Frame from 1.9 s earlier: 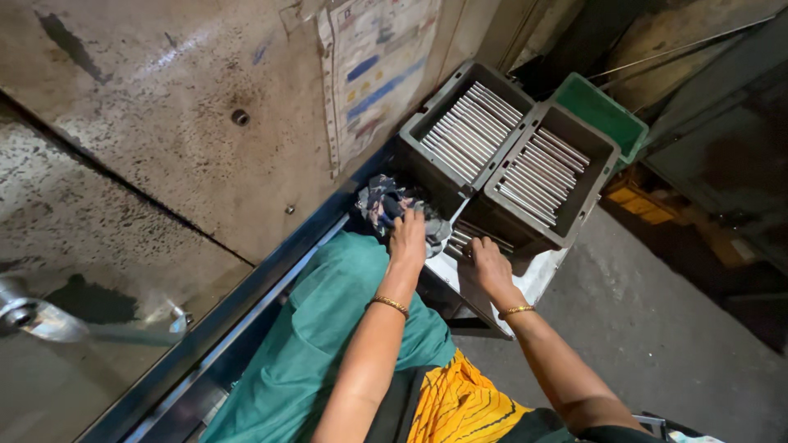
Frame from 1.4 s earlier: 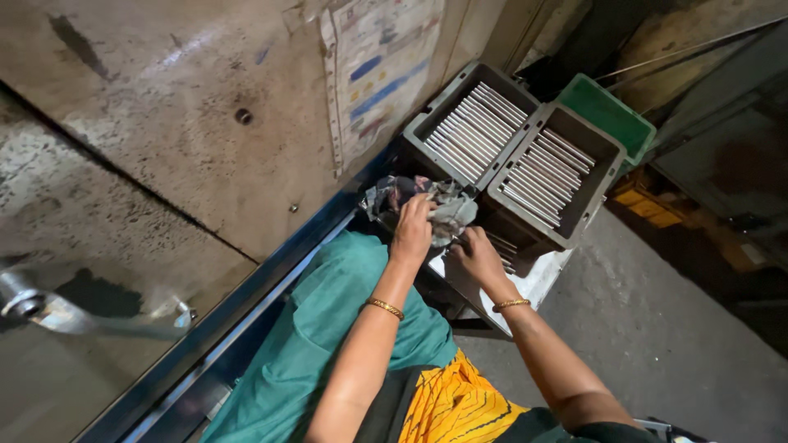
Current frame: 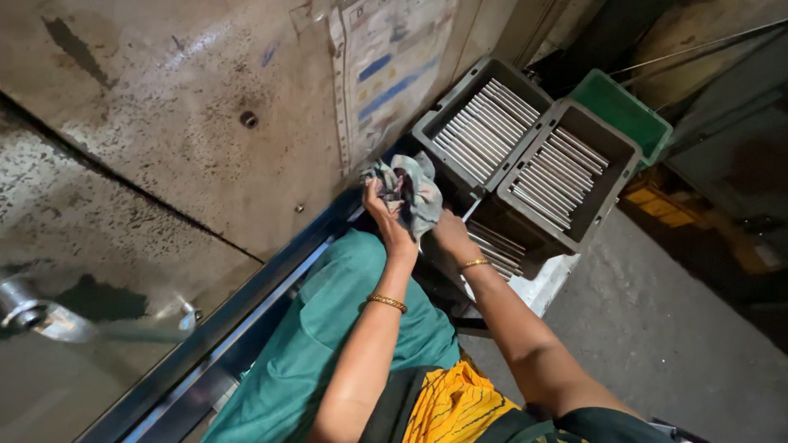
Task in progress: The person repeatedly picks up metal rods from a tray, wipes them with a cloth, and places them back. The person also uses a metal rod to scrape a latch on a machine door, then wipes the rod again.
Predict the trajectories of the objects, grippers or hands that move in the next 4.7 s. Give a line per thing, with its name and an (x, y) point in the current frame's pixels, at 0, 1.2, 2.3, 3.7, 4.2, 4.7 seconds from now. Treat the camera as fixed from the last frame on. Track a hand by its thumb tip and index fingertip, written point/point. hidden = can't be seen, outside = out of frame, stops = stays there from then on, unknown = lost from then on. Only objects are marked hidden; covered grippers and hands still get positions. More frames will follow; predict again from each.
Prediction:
grey patterned cloth rag: (409, 193) (402, 193) (408, 233) stops
shiny metal rod: hidden hidden (471, 243) (458, 209) (431, 215) (357, 279)
left hand: (401, 193)/(373, 177) (411, 208)/(401, 186) (463, 235)/(454, 199) (444, 242)/(447, 225) (423, 256)/(427, 245) (248, 286)/(242, 276)
right hand: (433, 226)/(428, 213) (402, 196)/(407, 197) (479, 255)/(475, 248) (478, 186)/(471, 173) (425, 227)/(432, 179) (299, 257)/(277, 225)

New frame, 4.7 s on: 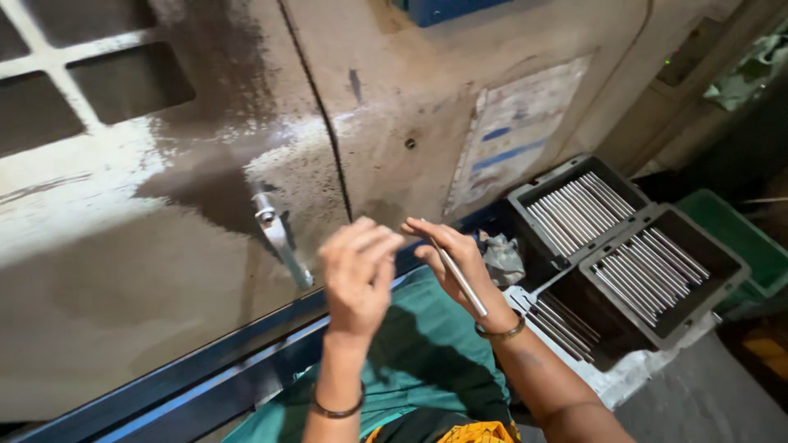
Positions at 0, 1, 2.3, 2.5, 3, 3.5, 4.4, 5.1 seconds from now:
shiny metal rod: (458, 276) (299, 178) (297, 185) stops
left hand: (393, 250)/(395, 240) (290, 234)/(299, 208) (288, 241)/(304, 214) (292, 239)/(303, 215) (290, 240)/(304, 214) (290, 241)/(305, 216) (292, 241)/(305, 218) (296, 240)/(306, 228)
right hand: (416, 250)/(410, 220) (247, 147)/(249, 102) (251, 143)/(245, 112) stops

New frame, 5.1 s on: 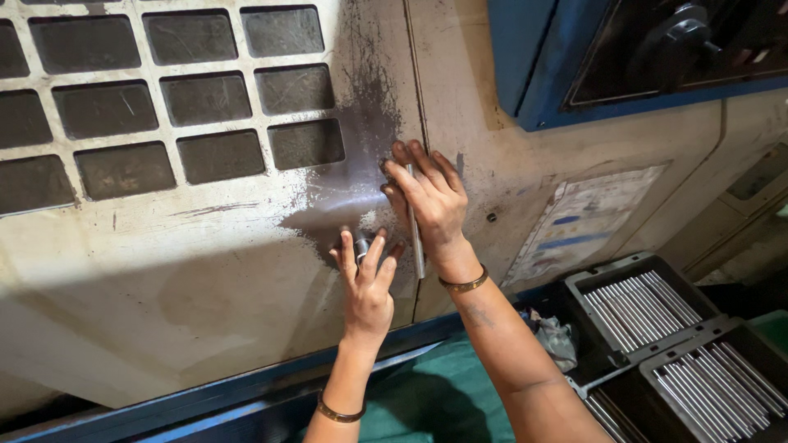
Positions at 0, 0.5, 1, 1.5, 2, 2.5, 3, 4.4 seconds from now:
left hand: (387, 266)/(397, 257) (388, 267)/(398, 253) (387, 266)/(394, 255) (388, 268)/(394, 255) (387, 268)/(395, 256) (385, 268)/(393, 260) (381, 265)/(388, 252) (373, 265)/(384, 245)

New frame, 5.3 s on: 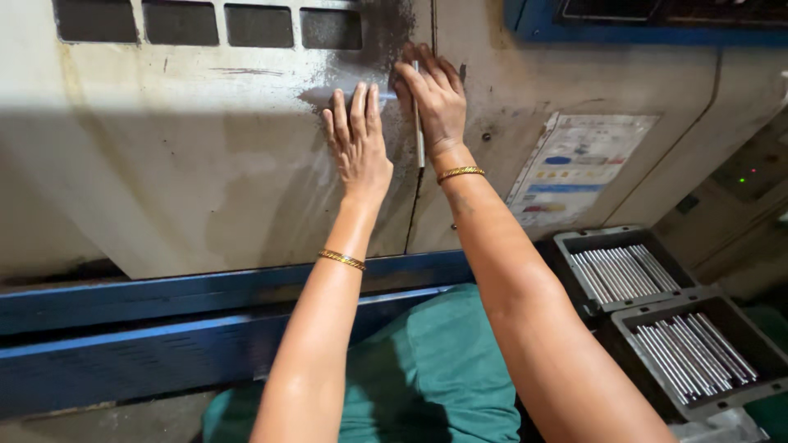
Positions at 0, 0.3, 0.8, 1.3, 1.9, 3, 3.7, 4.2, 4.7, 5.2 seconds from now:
left hand: (367, 140)/(371, 89) (376, 131)/(377, 85) (377, 144)/(385, 101) (376, 147)/(385, 102) (374, 153)/(389, 105) (373, 157)/(389, 109) (368, 159)/(389, 111) (369, 159)/(390, 113) stops

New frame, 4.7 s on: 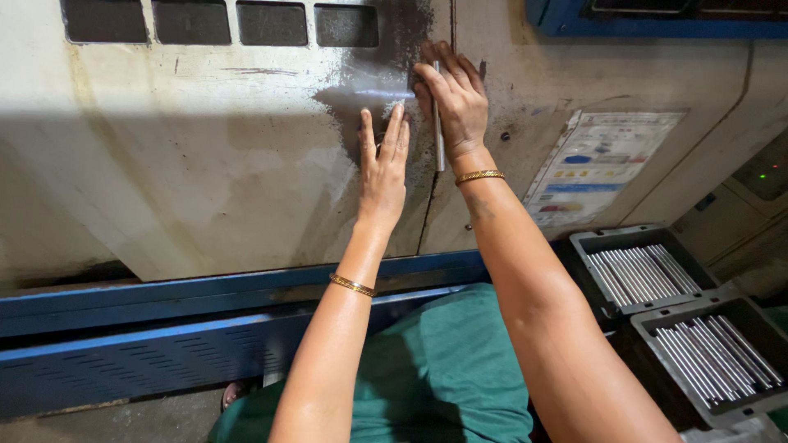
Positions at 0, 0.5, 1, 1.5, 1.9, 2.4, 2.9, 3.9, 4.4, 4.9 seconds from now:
left hand: (387, 160)/(408, 118) (391, 160)/(408, 119) (386, 162)/(407, 118) (387, 164)/(407, 120) (387, 164)/(406, 120) (389, 165)/(404, 124) (386, 172)/(404, 128) (384, 177)/(402, 137) stops

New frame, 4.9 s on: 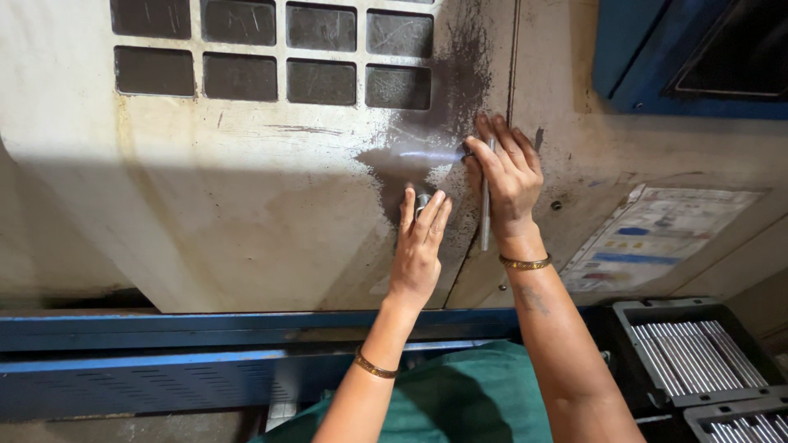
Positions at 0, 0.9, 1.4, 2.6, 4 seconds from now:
shiny metal rod: (486, 194) (486, 194) (485, 197) (487, 200) (488, 215)
beige sliding machine door with window grid: (278, 139) (278, 139) (278, 139) (278, 139) (265, 128)
right hand: (471, 150)/(471, 138) (473, 149)/(471, 137) (470, 152)/(472, 139) (470, 156)/(470, 143) (462, 190)/(472, 168)

